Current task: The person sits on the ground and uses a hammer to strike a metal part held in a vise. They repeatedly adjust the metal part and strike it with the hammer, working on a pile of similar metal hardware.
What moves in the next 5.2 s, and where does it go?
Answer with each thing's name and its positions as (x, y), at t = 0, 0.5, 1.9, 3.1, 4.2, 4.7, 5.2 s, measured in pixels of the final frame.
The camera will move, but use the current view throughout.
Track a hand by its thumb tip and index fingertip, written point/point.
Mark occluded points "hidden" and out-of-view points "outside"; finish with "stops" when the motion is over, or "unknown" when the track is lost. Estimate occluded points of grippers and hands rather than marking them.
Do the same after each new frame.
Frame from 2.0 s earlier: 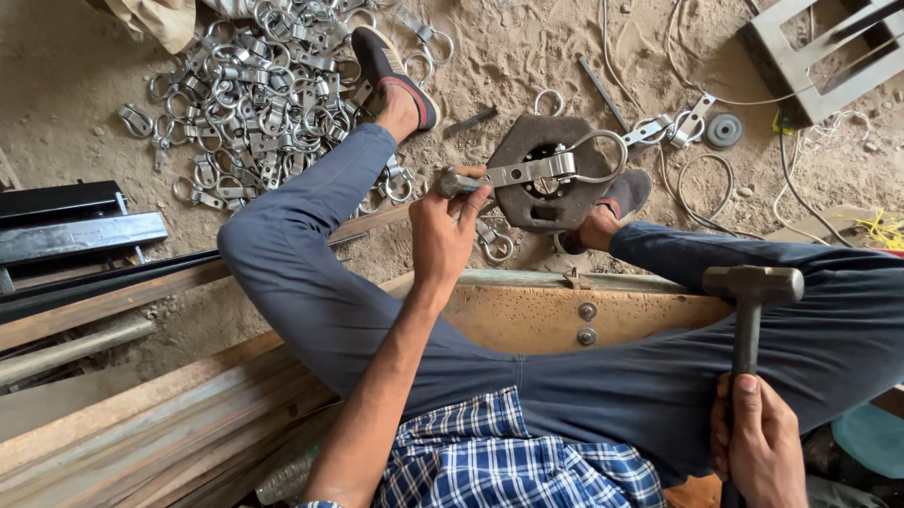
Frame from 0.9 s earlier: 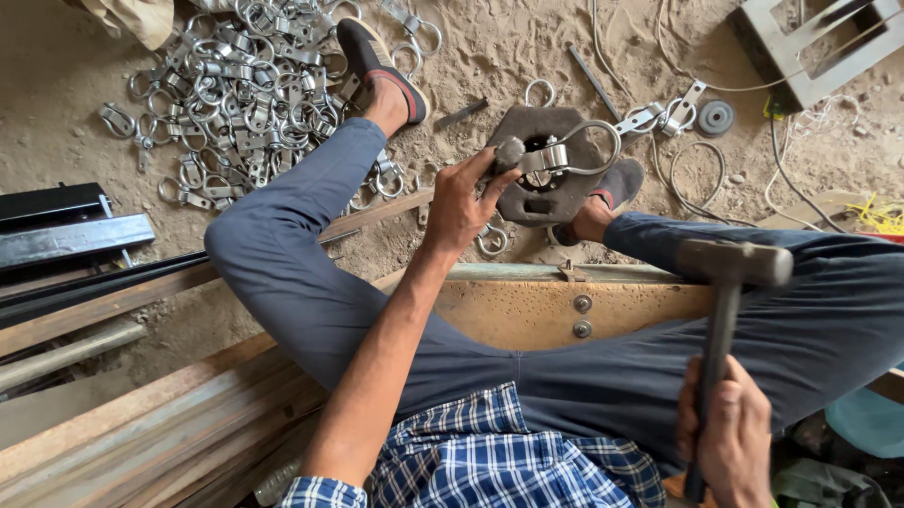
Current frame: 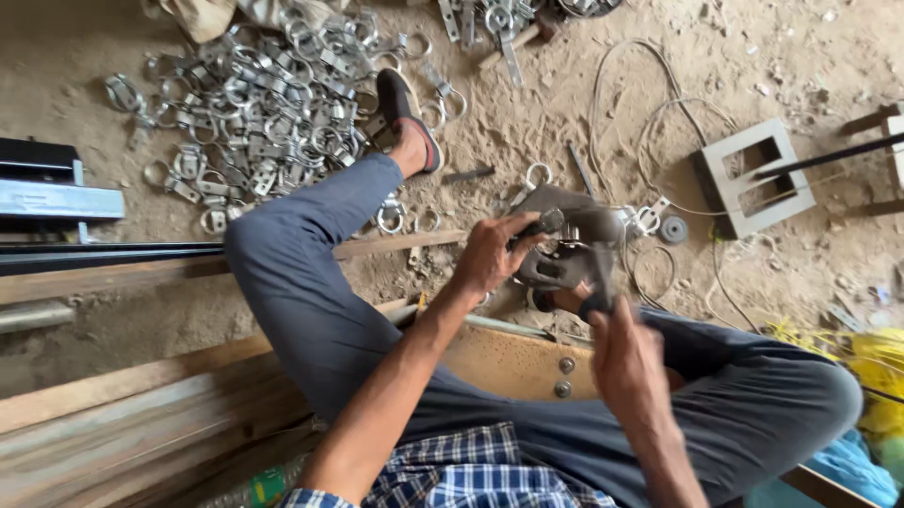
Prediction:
steel hammer: (599, 257) (754, 358) (724, 231) (753, 364) (682, 257) (632, 255) (737, 370)
steel punch: (542, 223) (491, 200) (527, 214) (504, 198) (527, 213) (538, 188) (497, 197)
metal ring clamp with flat strap: (579, 214) (575, 211) (566, 232) (600, 206) (580, 217) (580, 217) (605, 199)
left hand: (541, 228)/(540, 212) (517, 210)/(519, 205) (536, 232)/(527, 216) (529, 209)/(526, 200) (532, 229)/(526, 212) (531, 218)/(524, 195) (520, 208)/(518, 200)
right hand: (621, 321)/(624, 316) (751, 415)/(720, 414) (706, 305)/(687, 316) (748, 406)/(710, 410) (668, 336)/(646, 350) (628, 333)/(612, 341) (738, 415)/(699, 423)

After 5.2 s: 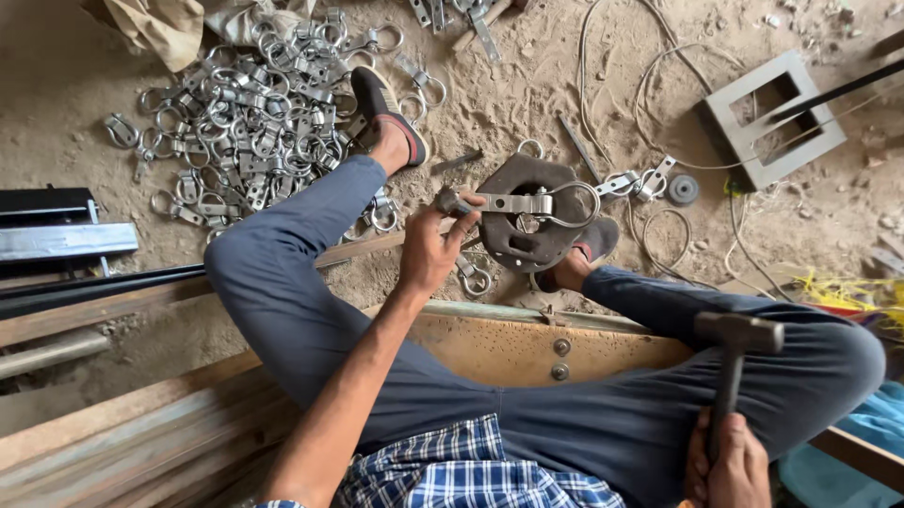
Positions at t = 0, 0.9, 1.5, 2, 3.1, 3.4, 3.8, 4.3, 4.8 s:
steel hammer: (733, 364) (704, 345) (579, 282) (559, 246) (714, 365) (688, 348) (608, 293) (604, 252) (721, 364)
steel punch: (453, 203) (505, 201) (502, 206) (496, 221) (466, 208) (500, 209) (497, 215) (494, 220) (437, 198)
metal ring clamp with flat strap: (542, 205) (512, 237) (512, 237) (512, 237) (542, 210) (538, 212) (538, 212) (538, 212) (531, 205)
left hand: (477, 213)/(478, 204) (510, 224)/(500, 200) (505, 226)/(497, 201) (493, 232)/(486, 207) (489, 217)/(486, 207) (501, 225)/(496, 202) (496, 232)/(488, 208) (486, 235)/(482, 211) (463, 209)/(464, 203)
right hand: (736, 414)/(696, 424) (705, 403)/(679, 412) (586, 340)/(581, 355) (566, 303)/(567, 299) (715, 416)/(679, 427) (683, 404)/(653, 405) (611, 347)/(595, 367) (507, 297)/(514, 303) (732, 416)/(690, 429)

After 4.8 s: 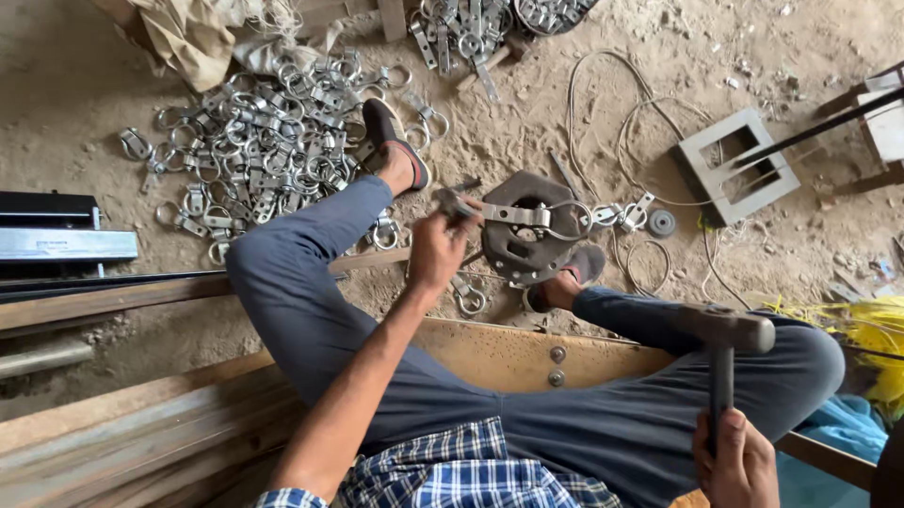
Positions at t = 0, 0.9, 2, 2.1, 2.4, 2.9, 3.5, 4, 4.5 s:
steel hammer: (722, 364) (693, 355) (737, 316) (543, 241) (684, 324) (695, 345) (676, 337) (657, 315) (595, 303)
steel punch: (456, 205) (502, 217) (505, 220) (502, 223) (478, 227) (449, 150) (522, 160) (472, 183) (450, 190)
metal ring clamp with flat strap: (540, 217) (534, 226) (534, 226) (534, 226) (534, 226) (534, 226) (534, 226) (534, 226) (518, 230)
left hand: (481, 215)/(481, 210) (506, 227)/(496, 210) (503, 236)/(496, 216) (502, 241)/(499, 219) (484, 241)/(484, 220) (461, 159)/(475, 170) (523, 168)/(522, 184) (475, 198)/(473, 215) (464, 198)/(475, 210)
right hand: (736, 411)/(695, 429) (717, 396)/(682, 424) (566, 291)/(559, 291) (541, 298)/(537, 293) (693, 388)/(666, 404) (698, 392)/(677, 415) (682, 385)/(663, 410) (660, 361)/(655, 379) (600, 305)/(598, 315)

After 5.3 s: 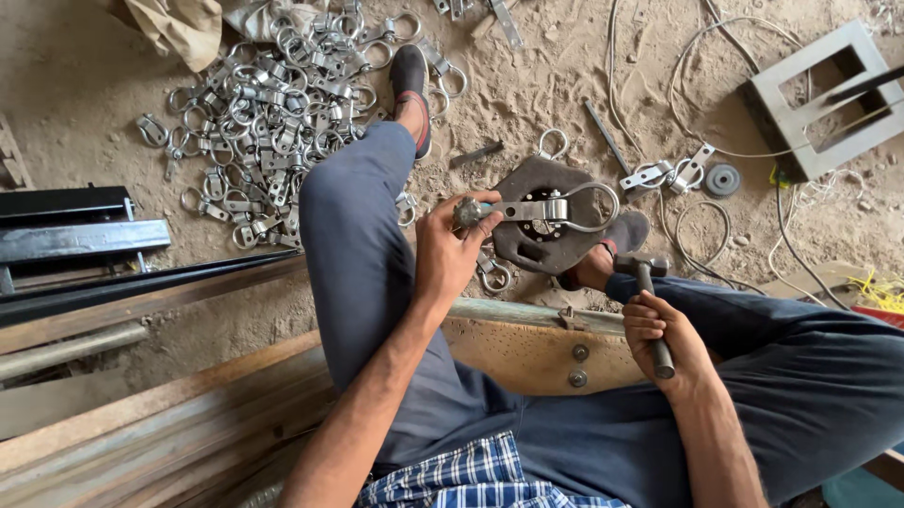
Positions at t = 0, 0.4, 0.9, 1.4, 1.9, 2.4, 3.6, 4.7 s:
steel hammer: (647, 294) (651, 297) (671, 274) (775, 253) (626, 276) (690, 287) (796, 310) (663, 307)
steel punch: (472, 212) (472, 206) (493, 194) (506, 199) (495, 208) (457, 203) (501, 213) (471, 210)
metal ring clamp with flat strap: (555, 210) (556, 212) (550, 210) (541, 225) (541, 225) (548, 213) (533, 220) (544, 214)
right hand: (647, 292)/(649, 304) (651, 294)/(648, 303) (671, 295)/(641, 309) (713, 353)/(664, 352) (653, 319)/(631, 343) (702, 324)/(665, 344) (625, 274)/(638, 267) (672, 323)/(639, 338)

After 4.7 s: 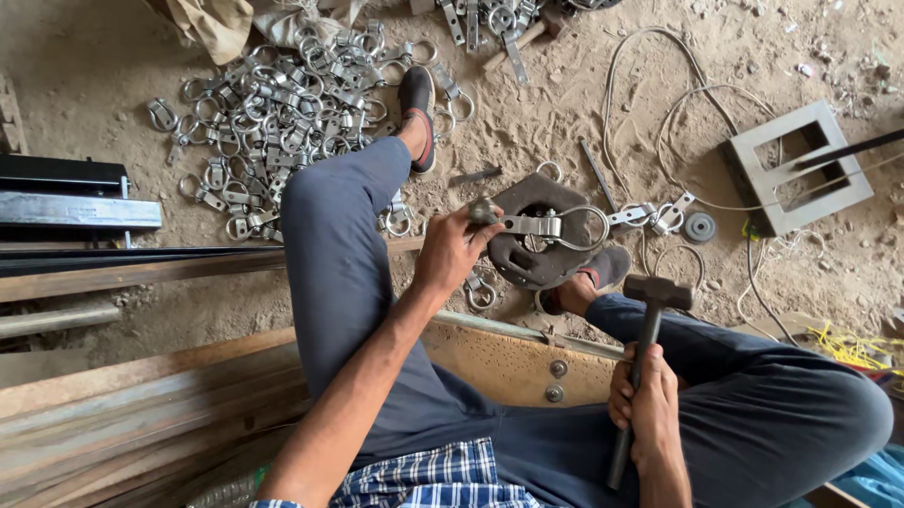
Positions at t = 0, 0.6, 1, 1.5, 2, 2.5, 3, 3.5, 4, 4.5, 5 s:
steel hammer: (650, 329) (817, 378) (564, 290) (629, 352) (619, 346) (606, 345) (587, 340) stops
steel punch: (482, 214) (508, 223) (506, 222) (449, 195) (501, 200) (478, 189) (497, 190) (497, 195) stops
left hand: (504, 226)/(501, 214) (510, 238)/(508, 220) (509, 237)/(504, 210) (474, 205)/(476, 201) (511, 224)/(502, 215) (493, 207)/(483, 204) (507, 207)/(498, 203) (505, 209)/(496, 200) stops
right hand: (657, 345)/(624, 356) (695, 341)/(692, 356) (571, 341)/(550, 337) (642, 364)/(609, 376) (620, 348)/(612, 356) (607, 332)/(603, 336) (588, 330)/(580, 333) stops

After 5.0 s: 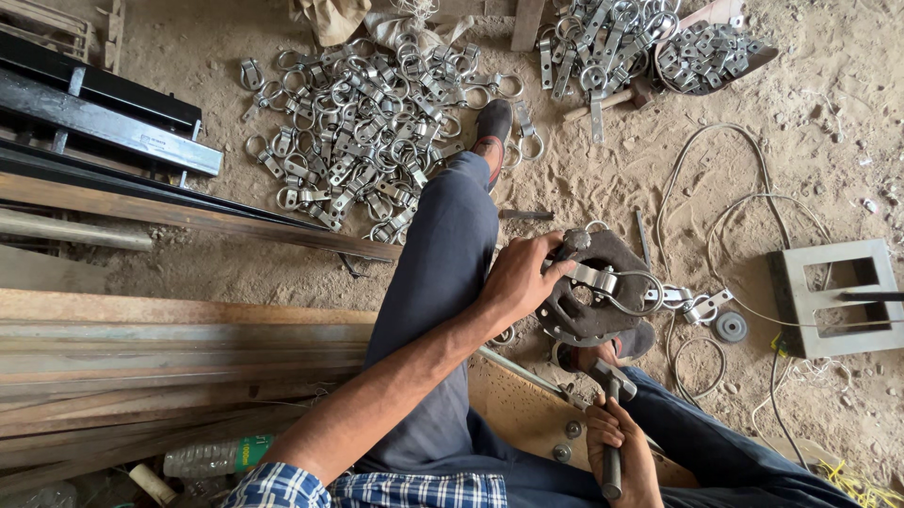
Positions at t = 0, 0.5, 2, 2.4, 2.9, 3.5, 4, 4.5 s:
steel punch: (571, 244) (570, 245) (561, 261) (571, 262) (570, 258) (545, 243) (553, 266) (569, 268)
left hand: (574, 264)/(567, 248) (572, 264)/(564, 248) (572, 272)/(572, 247) (574, 280)/(574, 255) (575, 276)/(572, 254) (562, 261)/(562, 248) (562, 278)/(564, 256) (565, 283)/(571, 256)

